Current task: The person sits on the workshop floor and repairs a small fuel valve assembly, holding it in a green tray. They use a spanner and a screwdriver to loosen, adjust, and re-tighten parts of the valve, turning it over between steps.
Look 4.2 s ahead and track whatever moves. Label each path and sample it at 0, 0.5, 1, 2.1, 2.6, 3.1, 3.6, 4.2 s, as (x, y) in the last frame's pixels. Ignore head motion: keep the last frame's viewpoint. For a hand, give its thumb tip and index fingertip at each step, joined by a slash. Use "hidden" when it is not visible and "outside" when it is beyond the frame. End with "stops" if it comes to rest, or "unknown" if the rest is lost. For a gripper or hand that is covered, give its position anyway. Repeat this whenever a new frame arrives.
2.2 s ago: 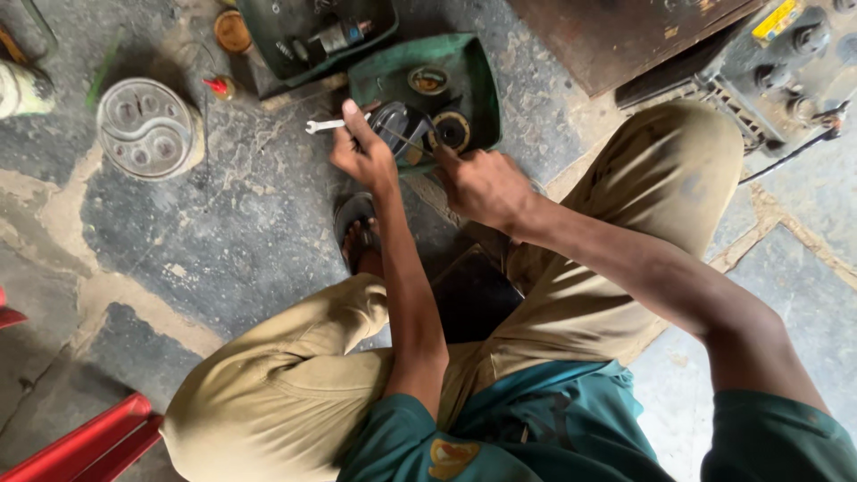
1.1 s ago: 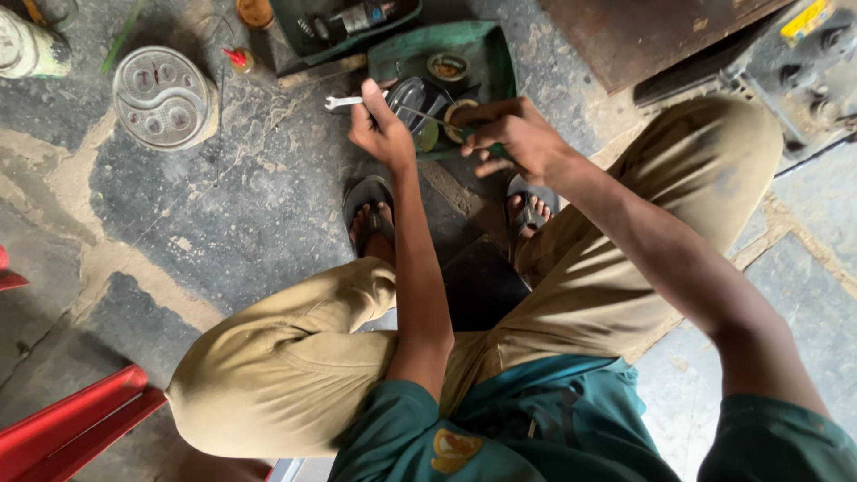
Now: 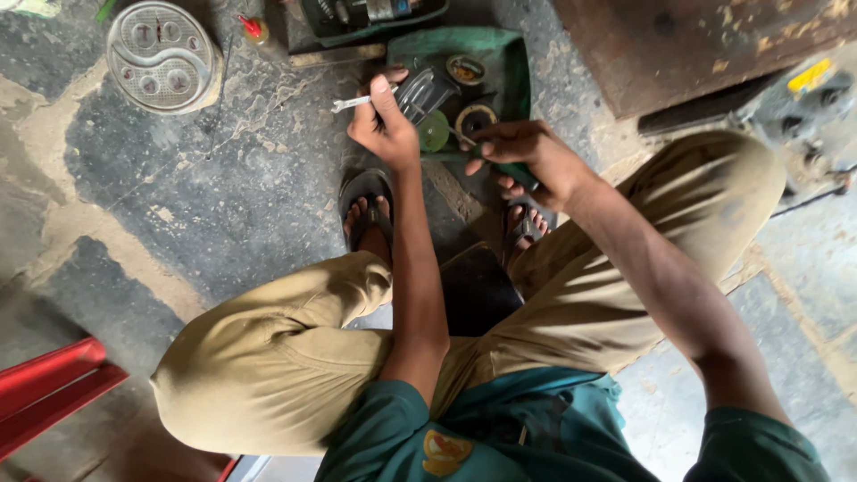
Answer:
small silver spanner: (363, 99) (348, 102) (338, 106) (336, 96) (341, 95) (366, 81) (353, 92) (340, 95)
green-handled screwdriver: (482, 150) (453, 148) (445, 143) (450, 146) (452, 149) (462, 147) (451, 147) (448, 149)
round black metal valve assembly: (422, 94) (411, 96) (402, 99) (406, 94) (412, 88) (422, 94) (413, 99) (401, 100)
left hand: (377, 79)/(392, 69) (365, 82)/(381, 71) (354, 83)/(373, 73) (354, 76)/(377, 69) (355, 78)/(381, 69) (371, 75)/(398, 70) (360, 82)/(387, 74) (350, 81)/(375, 83)
right hand: (484, 145)/(472, 135) (458, 158)/(450, 130) (467, 167)/(446, 132) (454, 158)/(444, 136) (453, 158)/(440, 146) (465, 153)/(450, 151) (466, 179)/(453, 140) (459, 164)/(443, 147)

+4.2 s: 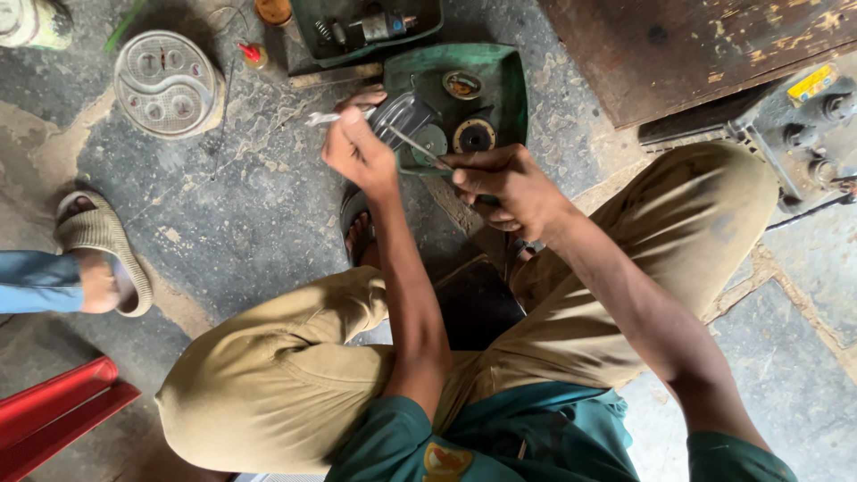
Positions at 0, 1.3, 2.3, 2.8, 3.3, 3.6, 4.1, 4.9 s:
small silver spanner: (339, 116) (369, 105) (389, 88) (390, 73) (380, 50) (363, 68) (374, 97) (365, 96)
green-handled screwdriver: (446, 166) (474, 170) (491, 154) (488, 152) (484, 142) (481, 148) (480, 169) (474, 173)
round black metal valve assembly: (399, 119) (420, 120) (432, 112) (432, 104) (435, 87) (428, 97) (423, 124) (430, 119)
left hand: (348, 103)/(374, 104) (382, 96)/(397, 95) (396, 83)/(396, 96) (401, 69)/(407, 72) (390, 49)/(409, 55) (372, 66)/(390, 65) (378, 89)/(400, 91) (375, 94)/(400, 94)
right hand: (457, 181)/(441, 164) (476, 179)/(473, 172) (498, 155)/(497, 174) (490, 163)/(495, 144) (487, 163)/(493, 138) (484, 170)/(491, 140) (480, 180)/(479, 179) (481, 172)/(472, 201)

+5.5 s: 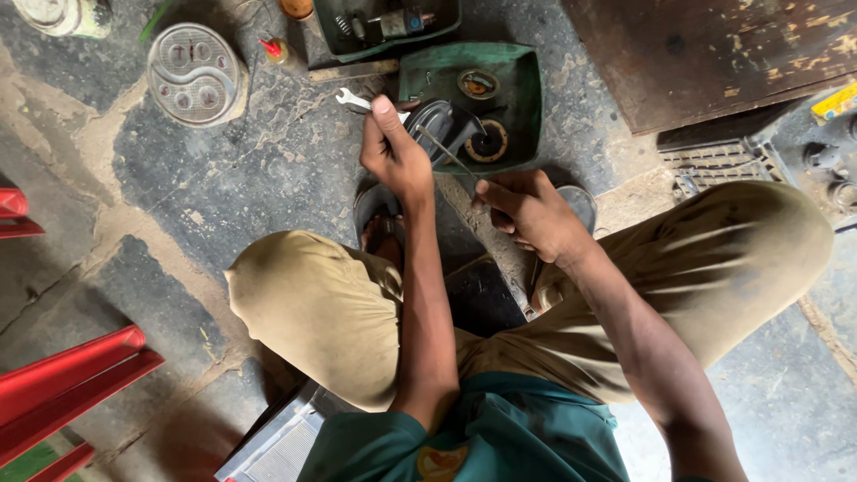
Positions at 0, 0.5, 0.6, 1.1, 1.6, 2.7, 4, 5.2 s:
small silver spanner: (370, 106) (378, 104) (378, 105) (391, 98) (393, 95) (395, 92) (374, 105) (384, 101)
green-handled screwdriver: (478, 181) (482, 178) (482, 177) (483, 172) (491, 161) (499, 161) (483, 179) (493, 179)
left hand: (381, 105)/(409, 104) (389, 105)/(414, 108) (390, 104)/(413, 107) (399, 95)/(417, 98) (399, 93)/(421, 95) (401, 87)/(419, 89) (382, 106)/(414, 102) (396, 102)/(420, 101)
right hand: (480, 184)/(480, 213) (487, 180)/(492, 211) (486, 180)/(491, 211) (486, 179)/(486, 200) (500, 174)/(506, 174) (505, 176)/(507, 154) (494, 175)/(482, 200) (500, 180)/(497, 185)

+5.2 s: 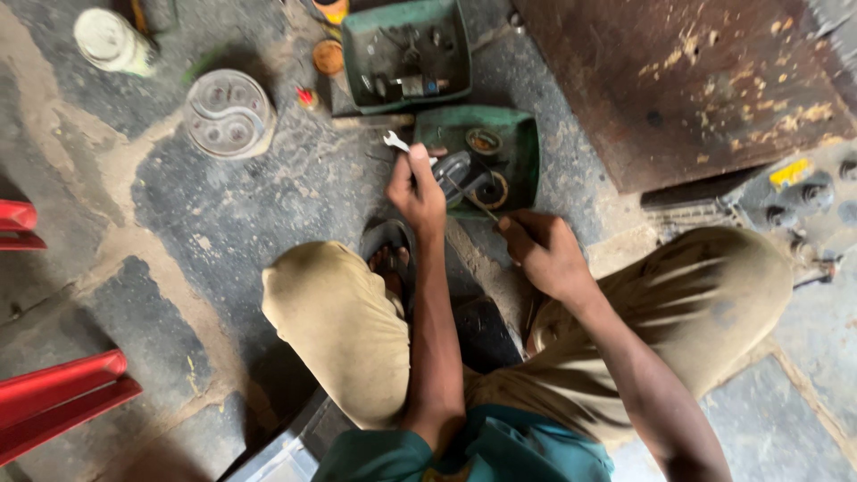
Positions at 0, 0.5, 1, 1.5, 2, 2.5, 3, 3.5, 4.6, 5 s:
small silver spanner: (406, 149) (415, 134) (426, 127) (424, 125) (415, 127) (409, 128) (413, 125) (412, 128) (410, 137) (401, 140)
green-handled screwdriver: (498, 222) (500, 211) (501, 209) (504, 204) (496, 206) (495, 205) (499, 198) (499, 205) (503, 191) (490, 203)
left hand: (417, 150)/(437, 151) (424, 136)/(440, 141) (436, 130)/(449, 138) (436, 129)/(445, 139) (425, 129)/(435, 135) (419, 127)/(433, 135) (424, 130)/(433, 136) (423, 134)/(434, 142) (427, 136)/(440, 155) (424, 145)/(434, 160)
right hand: (505, 223)/(502, 228) (509, 218)/(497, 200) (502, 224)/(499, 193) (512, 217)/(507, 209) (498, 220)/(505, 195) (508, 219)/(500, 191) (505, 215)/(509, 191) (509, 221)/(502, 191) (498, 205)/(506, 187) (497, 221)/(494, 192)

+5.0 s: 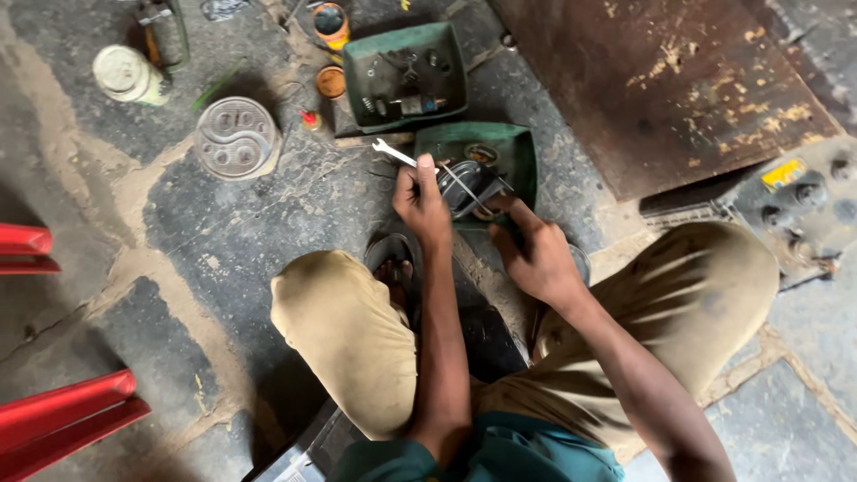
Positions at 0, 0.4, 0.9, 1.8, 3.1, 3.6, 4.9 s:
green-handled screwdriver: (489, 213) (487, 228) (488, 226) (499, 229) (508, 222) (503, 219) (501, 216)
right hand: (496, 230)/(492, 203) (494, 240)/(482, 213) (499, 241)/(486, 213) (506, 240)/(494, 216) (507, 232)/(518, 222) stops

